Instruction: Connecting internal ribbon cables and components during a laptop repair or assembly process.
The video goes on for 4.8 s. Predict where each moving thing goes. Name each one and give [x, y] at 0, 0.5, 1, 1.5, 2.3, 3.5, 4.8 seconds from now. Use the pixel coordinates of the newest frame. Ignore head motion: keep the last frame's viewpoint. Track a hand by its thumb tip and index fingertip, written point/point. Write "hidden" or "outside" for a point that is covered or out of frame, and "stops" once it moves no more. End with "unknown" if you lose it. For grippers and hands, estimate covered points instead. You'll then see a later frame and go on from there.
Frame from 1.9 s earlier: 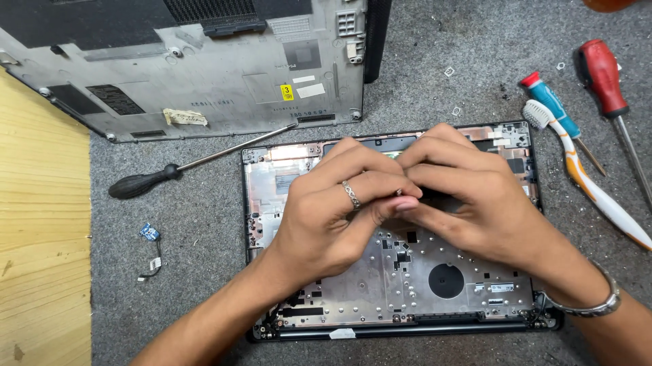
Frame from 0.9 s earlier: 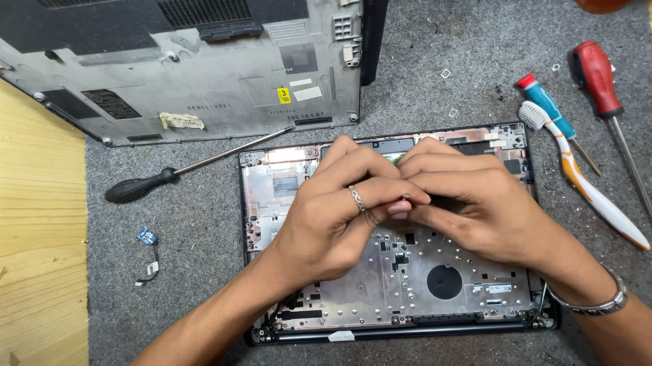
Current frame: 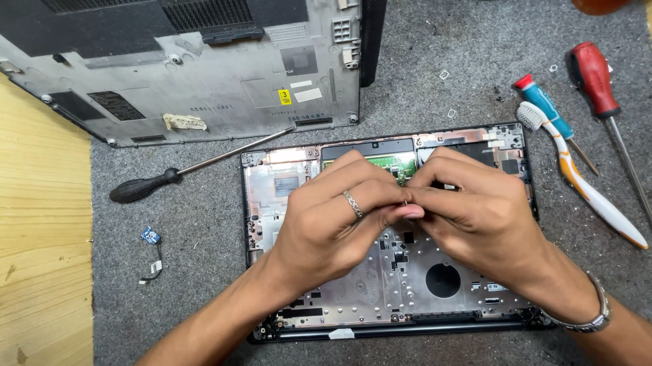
small red precision screwdriver: [405, 201] [400, 201] [405, 196] [399, 211] [403, 190] [332, 139] [380, 189]
left hand: [416, 212]/[412, 200] [401, 207]/[408, 203] [418, 210]/[405, 189] [398, 202]/[407, 211] [419, 218]/[398, 185] [338, 153]/[336, 167] [397, 203]/[395, 192]
right hand: [403, 197]/[399, 198] [396, 203]/[413, 218] [403, 198]/[432, 214] [392, 214]/[422, 220] [399, 193]/[427, 211] [411, 209]/[396, 197] [418, 223]/[411, 208]

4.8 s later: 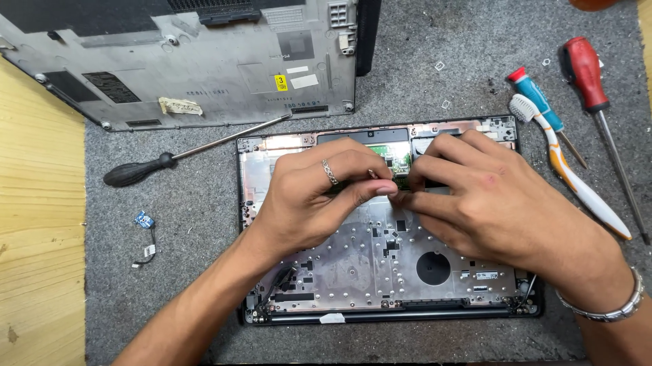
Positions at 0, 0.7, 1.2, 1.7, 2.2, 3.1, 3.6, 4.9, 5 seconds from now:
small red precision screwdriver: [373, 175] [396, 189] [390, 181] [405, 190] [407, 176] [357, 130] [354, 128] [347, 128] [346, 129]
left hand: [389, 189]/[388, 178] [396, 189]/[403, 196] [410, 197]/[404, 157] [411, 201]/[411, 194] [401, 186]/[413, 184] [368, 138]/[356, 149] [365, 138]/[350, 149] [359, 137]/[347, 148] [359, 137]/[347, 148]
right hand: [411, 213]/[404, 197] [415, 208]/[424, 194] [394, 185]/[395, 191] [399, 199]/[402, 201] [392, 188]/[417, 196] [392, 199]/[389, 185] [402, 190]/[391, 191] [474, 139]/[457, 143] [460, 154]/[446, 149]

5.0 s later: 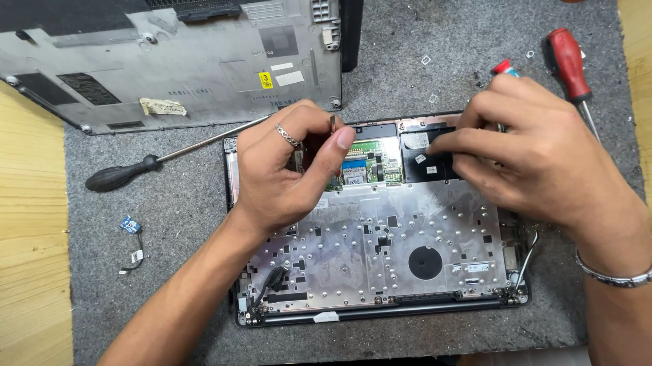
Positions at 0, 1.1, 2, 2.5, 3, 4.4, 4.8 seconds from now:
small red precision screwdriver: [333, 124] [481, 62] [464, 67] [464, 71] [469, 73] [433, 73] [358, 151]
left hand: [346, 131]/[335, 143] [475, 60]/[486, 58] [458, 56]/[461, 57] [459, 61]/[463, 61] [467, 63]/[469, 64] [422, 63]/[433, 61] [338, 153]/[353, 142]
right hand: [448, 146]/[434, 142] [579, 45]/[549, 55] [513, 80]/[496, 61] [470, 91]/[475, 80] [481, 90]/[478, 72] [458, 99]/[457, 75] [398, 170]/[396, 154]

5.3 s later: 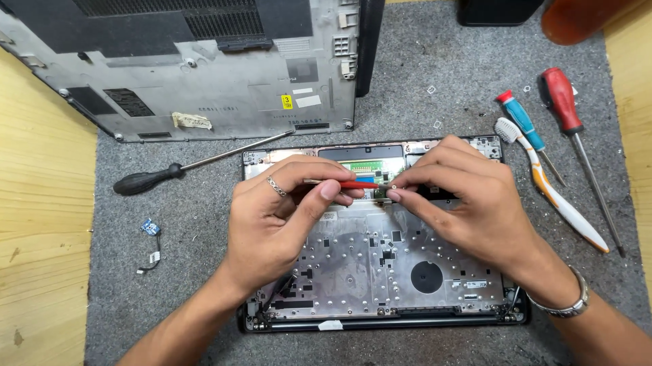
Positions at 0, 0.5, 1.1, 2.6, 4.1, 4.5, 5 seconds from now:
small red precision screwdriver: [346, 185] [352, 191] [361, 201] [326, 194] [326, 193] [343, 190] [353, 190]
left hand: [332, 185]/[348, 182] [340, 191]/[353, 187] [349, 212]/[360, 195] [326, 199]/[337, 198] [327, 198]/[339, 195] [326, 193]/[346, 192] [362, 196]/[350, 191]
right hand: [389, 197]/[393, 183] [387, 201]/[396, 190] [385, 202]/[395, 192] [372, 218]/[362, 199] [376, 207]/[364, 191] [370, 213]/[356, 190] [344, 196]/[368, 195]

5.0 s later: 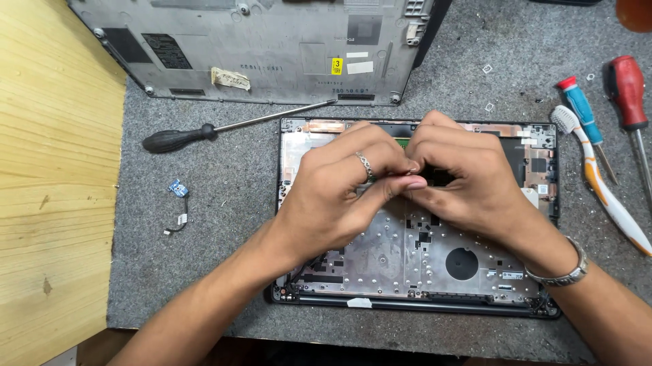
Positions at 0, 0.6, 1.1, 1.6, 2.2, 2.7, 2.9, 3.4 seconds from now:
small red precision screwdriver: [411, 172] [418, 172] [419, 185] [404, 169] [416, 185] [371, 143] [356, 140] [370, 148]
left hand: [419, 179]/[407, 173] [411, 172]/[422, 168] [416, 181]/[424, 184] [416, 179]/[405, 166] [408, 179]/[418, 185] [368, 126]/[384, 140] [355, 112]/[367, 129] [374, 126]/[374, 141]
right hand: [394, 177]/[417, 179] [396, 189]/[392, 182] [395, 191]/[423, 183] [406, 169]/[417, 191] [401, 179]/[410, 191] [401, 186]/[400, 165] [414, 197]/[404, 177] [406, 206]/[397, 185]

